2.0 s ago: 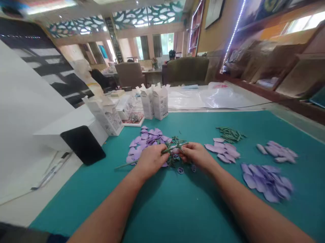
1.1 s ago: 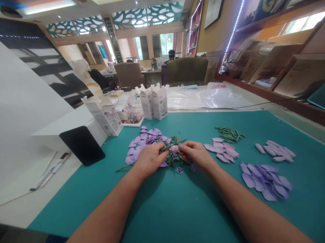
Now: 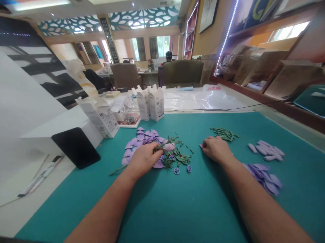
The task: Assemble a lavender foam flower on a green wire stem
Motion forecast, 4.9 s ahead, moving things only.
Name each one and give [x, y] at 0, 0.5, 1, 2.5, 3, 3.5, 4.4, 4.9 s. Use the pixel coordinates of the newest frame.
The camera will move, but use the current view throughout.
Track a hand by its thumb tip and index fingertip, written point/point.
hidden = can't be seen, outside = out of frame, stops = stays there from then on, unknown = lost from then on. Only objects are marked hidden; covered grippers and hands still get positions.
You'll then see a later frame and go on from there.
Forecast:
green stem with lavender bud: [150, 153] [150, 148] [154, 158] [159, 176] stops
pale lavender petal: [202, 146] [183, 143] [187, 138] [179, 145] stops
left hand: [162, 150]/[157, 157] [161, 149]/[157, 154] [171, 140]/[166, 143] [173, 150]/[170, 154] stops
right hand: [204, 146]/[205, 149] [182, 143]/[185, 148] [190, 136]/[189, 146] [180, 141]/[182, 147] [181, 142]/[182, 148] [181, 143]/[181, 149] [180, 143]/[182, 151] [181, 142]/[185, 148]

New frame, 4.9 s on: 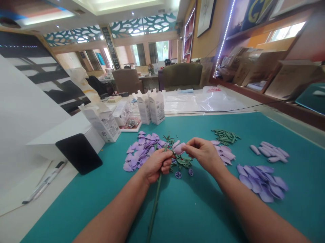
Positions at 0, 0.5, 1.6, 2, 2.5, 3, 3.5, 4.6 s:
green stem with lavender bud: [159, 180] [160, 180] [161, 177] [161, 179] [169, 174] [174, 167] [169, 171] [159, 171]
pale lavender petal: [179, 148] [182, 149] [180, 148] [180, 148] [174, 137] hidden hidden hidden
left hand: [175, 153]/[171, 157] [176, 154]/[171, 157] [171, 152]/[171, 159] [173, 153]/[174, 158] [169, 148]/[171, 148] [166, 147]/[169, 143] [168, 146]/[169, 144] [169, 148]/[165, 147]
right hand: [182, 146]/[186, 151] [189, 138]/[189, 144] [187, 150]/[191, 146] [186, 149]/[190, 146] [186, 140]/[189, 146] [171, 170]/[179, 172] [167, 171]/[172, 175] [190, 159]/[186, 158]

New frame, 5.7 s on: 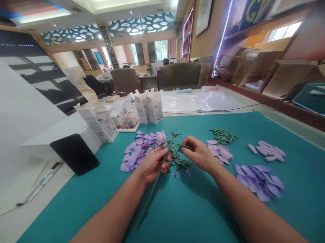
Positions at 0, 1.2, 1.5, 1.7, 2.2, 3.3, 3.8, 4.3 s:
green stem with lavender bud: [157, 175] [159, 180] [158, 181] [158, 181] [157, 181] [155, 176] [154, 176] [157, 168]
small green leaf piece: [185, 147] [178, 146] [177, 146] [177, 146] [176, 145] hidden hidden hidden
small green leaf piece: hidden hidden hidden hidden hidden [178, 161] [180, 149] [178, 146]
left hand: [171, 149]/[168, 151] [173, 150]/[171, 155] [173, 151]/[170, 157] [174, 151]/[172, 157] [170, 148]/[172, 156] [166, 144]/[169, 149] [166, 146]/[170, 149] [170, 150]/[168, 156]
right hand: [182, 150]/[184, 150] [179, 147]/[181, 150] [179, 148]/[181, 150] [179, 147]/[181, 150] [180, 145]/[178, 146] [179, 165]/[177, 161] [182, 152]/[180, 153] [178, 149]/[178, 151]

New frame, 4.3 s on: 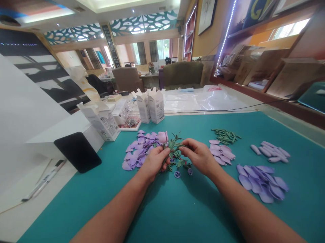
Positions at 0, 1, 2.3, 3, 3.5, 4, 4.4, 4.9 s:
green stem with lavender bud: [158, 167] [161, 165] [161, 164] [156, 179] [155, 179] [155, 179] [157, 181] [157, 181]
left hand: [171, 149]/[169, 155] [173, 151]/[171, 159] [174, 150]/[171, 158] [168, 147]/[174, 154] [170, 149]/[176, 154] [170, 149]/[174, 154] [175, 152]/[174, 158] [175, 152]/[175, 157]
right hand: [179, 148]/[180, 151] [179, 150]/[178, 151] [178, 149]/[177, 150] [183, 145]/[178, 142] [181, 146]/[178, 149] [179, 148]/[178, 150] [179, 149]/[172, 147] [178, 150]/[171, 148]

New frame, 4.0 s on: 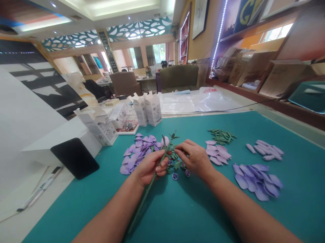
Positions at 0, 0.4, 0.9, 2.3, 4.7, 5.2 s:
green stem with lavender bud: [152, 182] [154, 184] [154, 184] [156, 177] [109, 158] [109, 158]
left hand: [167, 151]/[170, 156] [171, 154]/[171, 160] [172, 154]/[171, 159] [167, 152]/[166, 152] [145, 138]/[144, 135] [149, 139]/[150, 139]
right hand: [176, 150]/[174, 152] [175, 151]/[169, 150] [174, 152]/[167, 150] [183, 142]/[182, 146] [180, 147]/[181, 151] [180, 147]/[180, 150]

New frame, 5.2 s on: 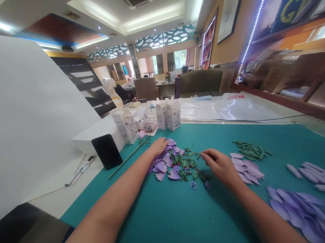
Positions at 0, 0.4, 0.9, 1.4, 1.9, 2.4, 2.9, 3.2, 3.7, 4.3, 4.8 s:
purple wheel-shaped connector: [208, 185] [208, 185] [208, 185] [208, 185] [208, 185] [208, 185] [208, 185] [208, 185] [208, 185] [204, 182] [200, 175]
left hand: [168, 142]/[168, 141] [153, 152]/[154, 147] [159, 144]/[159, 141] [182, 156]/[182, 153] [175, 151]/[176, 150] [179, 153]/[174, 162] [179, 152]/[179, 156] [173, 152]/[176, 153] [177, 167]/[178, 165] stops
right hand: [201, 154]/[200, 158] [201, 153]/[201, 157] [201, 152]/[200, 156] [241, 142]/[237, 145] [277, 137]/[276, 143] [285, 140]/[283, 145] [205, 168]/[197, 169] [197, 170]/[194, 173] [211, 180]/[205, 182] [207, 181]/[206, 184] [202, 174]/[203, 177]

